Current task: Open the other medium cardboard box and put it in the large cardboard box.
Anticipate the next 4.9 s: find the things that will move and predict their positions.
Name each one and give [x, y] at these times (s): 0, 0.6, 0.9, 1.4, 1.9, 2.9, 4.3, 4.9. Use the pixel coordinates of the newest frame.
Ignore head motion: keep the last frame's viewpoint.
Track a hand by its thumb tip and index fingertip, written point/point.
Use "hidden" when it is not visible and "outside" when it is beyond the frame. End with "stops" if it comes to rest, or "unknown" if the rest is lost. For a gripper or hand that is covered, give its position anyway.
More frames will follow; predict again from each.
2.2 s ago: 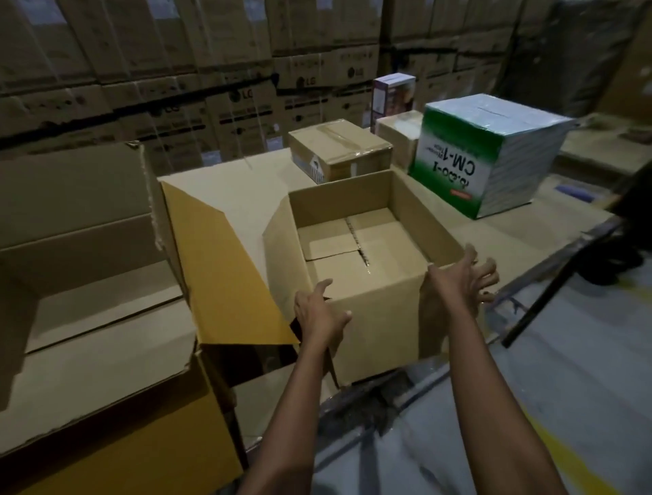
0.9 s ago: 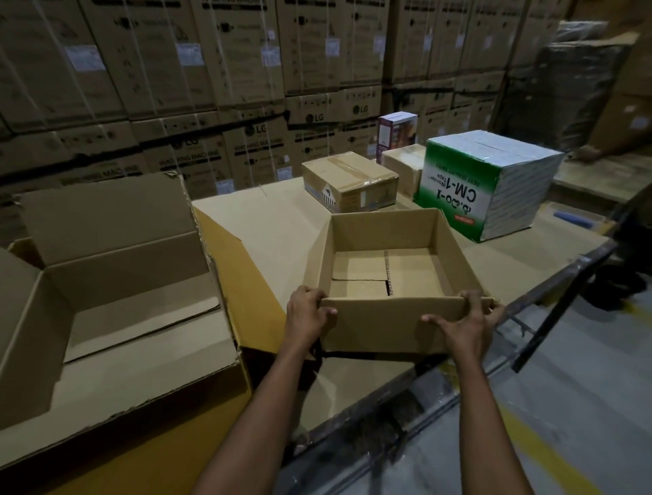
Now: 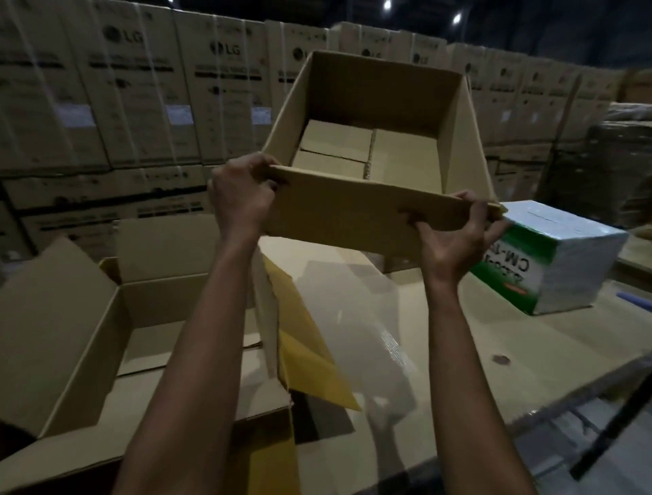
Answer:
medium open brown cardboard box: [372, 158] [170, 146] [146, 177] [173, 242] [183, 286] [186, 308] [189, 324] [181, 338]
left hand: [273, 181]/[274, 157] outside outside [30, 312]/[13, 287] [45, 341]/[33, 317] [68, 383]/[68, 370] [80, 392]/[76, 396] [240, 315]/[245, 293]
right hand: [418, 220]/[456, 198] [221, 199]/[254, 169] [194, 227]/[230, 200] [208, 284]/[240, 257] [219, 313]/[252, 289] [227, 348]/[241, 328] [237, 355]/[240, 346] [297, 326]/[293, 321]

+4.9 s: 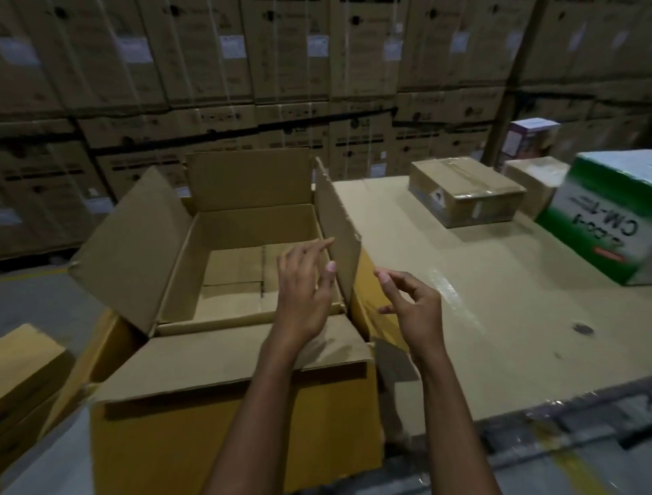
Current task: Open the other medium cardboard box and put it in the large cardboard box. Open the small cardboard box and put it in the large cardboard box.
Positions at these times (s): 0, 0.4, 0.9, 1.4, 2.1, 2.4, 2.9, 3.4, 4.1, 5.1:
small taped cardboard box with hazard label: [466, 191] [466, 191] [466, 191] [466, 191] [466, 191] [466, 187] [484, 220] [484, 238] [496, 236] [503, 225]
left hand: [331, 260]/[333, 238] [465, 293]/[458, 268] [516, 287]/[505, 273] [526, 241]/[514, 237] [478, 201]/[465, 206] [466, 189]/[450, 203] [477, 236]/[464, 248] [461, 274]/[457, 292] [477, 265]/[484, 267] [491, 257]/[499, 259]
right hand: [385, 276]/[379, 270] [534, 295]/[527, 294] [580, 297]/[572, 297] [584, 252]/[578, 253] [518, 196]/[520, 192] [506, 190]/[506, 187] [536, 232]/[539, 228] [528, 259]/[528, 245] [539, 257]/[539, 244] [556, 239]/[555, 231]

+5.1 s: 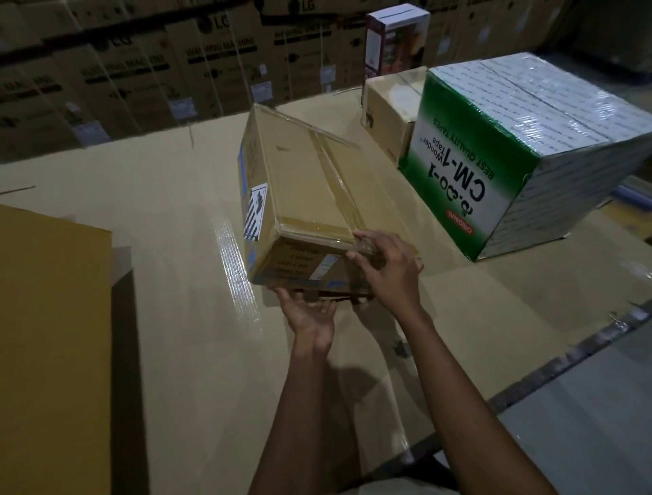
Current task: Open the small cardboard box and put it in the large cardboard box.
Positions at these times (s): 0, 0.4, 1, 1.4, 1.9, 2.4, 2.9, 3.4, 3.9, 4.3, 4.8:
small taped cardboard box with hazard label: [321, 206] [309, 186] [372, 191] [372, 193] [329, 183] [326, 188] [349, 187] [313, 179] [307, 231] stops
left hand: [279, 278]/[303, 268] [277, 242]/[293, 233] [360, 253]/[349, 229] [358, 255]/[344, 231] [329, 267]/[302, 244] [322, 280]/[334, 282] [336, 266]/[345, 269] [280, 245]/[247, 266] [293, 277]/[231, 277] [312, 286]/[294, 272] [163, 290]/[156, 299]
right hand: [352, 250]/[357, 231] [350, 240]/[364, 214] [366, 268]/[390, 256] [369, 259]/[399, 247] [298, 234]/[348, 167] [303, 227]/[309, 182] [345, 195]/[362, 156] [375, 208]/[398, 182] [355, 262]/[374, 228] [336, 278]/[338, 253] [438, 221]/[439, 225]

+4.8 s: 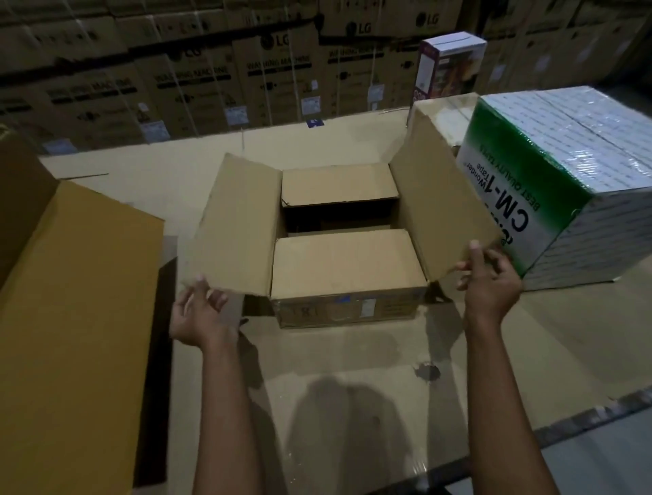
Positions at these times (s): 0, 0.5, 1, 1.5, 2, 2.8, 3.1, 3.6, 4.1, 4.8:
small taped cardboard box with hazard label: [344, 245] [346, 245] [345, 244] [343, 258] [348, 250] [344, 236] [341, 250] [346, 234] [345, 269] [341, 397]
left hand: [206, 278]/[198, 285] [230, 285]/[217, 273] [298, 213]/[304, 215] [279, 277]/[292, 283] [308, 220]/[316, 224] [321, 159]/[313, 134] [306, 193]/[295, 172] [286, 261]/[261, 250] [319, 341]/[288, 297] outside/[252, 477]
right hand: [476, 246]/[477, 251] [442, 252]/[441, 273] [399, 251]/[408, 232] [422, 274]/[408, 279] [397, 214]/[393, 210] [358, 128]/[366, 109] [347, 195]/[350, 174] [411, 238]/[420, 223] [389, 305]/[428, 271] outside

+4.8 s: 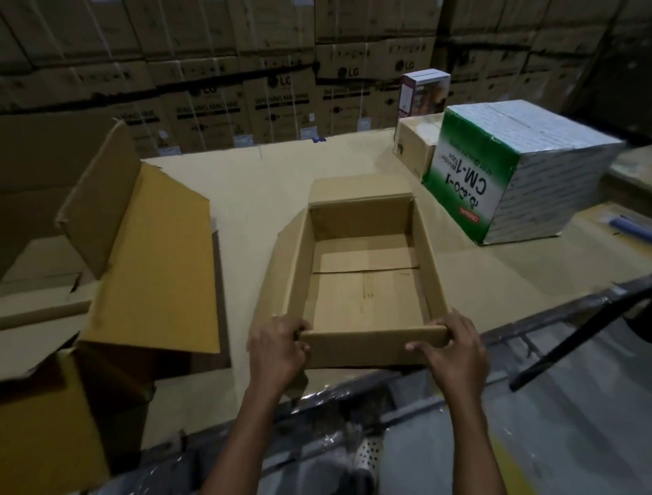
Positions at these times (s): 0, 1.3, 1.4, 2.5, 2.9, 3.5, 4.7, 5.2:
small taped cardboard box with hazard label: [365, 278] outside outside outside outside outside outside outside
left hand: [306, 341]/[310, 322] outside outside outside outside outside outside outside
right hand: [405, 346]/[428, 329] outside outside outside outside outside/[17, 231] [41, 300]/[59, 253] [38, 290]/[61, 253]

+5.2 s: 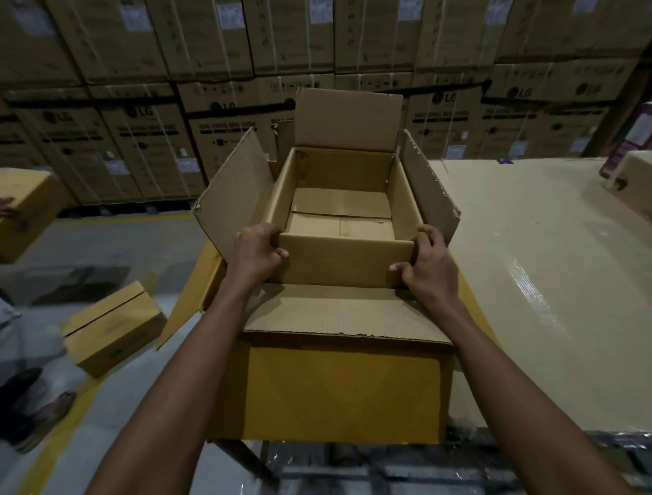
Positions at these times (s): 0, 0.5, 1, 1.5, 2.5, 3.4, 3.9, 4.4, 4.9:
small taped cardboard box with hazard label: [341, 216] [339, 210] [340, 214] [338, 221] [337, 225] [336, 224] [336, 221] [334, 203] [337, 200]
left hand: [285, 253]/[282, 235] [276, 241]/[276, 223] [289, 267]/[264, 244] [281, 279]/[259, 260] [291, 280]/[270, 234] [283, 277]/[268, 244] [278, 267]/[247, 246] [266, 211]/[229, 220] [296, 242]/[272, 250]
right hand: [392, 266]/[414, 241] [392, 261]/[411, 236] [391, 262]/[410, 237] [387, 267]/[400, 243] [387, 275]/[401, 245] [398, 282]/[396, 264] [399, 268]/[401, 252] [394, 203]/[402, 192] [396, 172]/[402, 161]

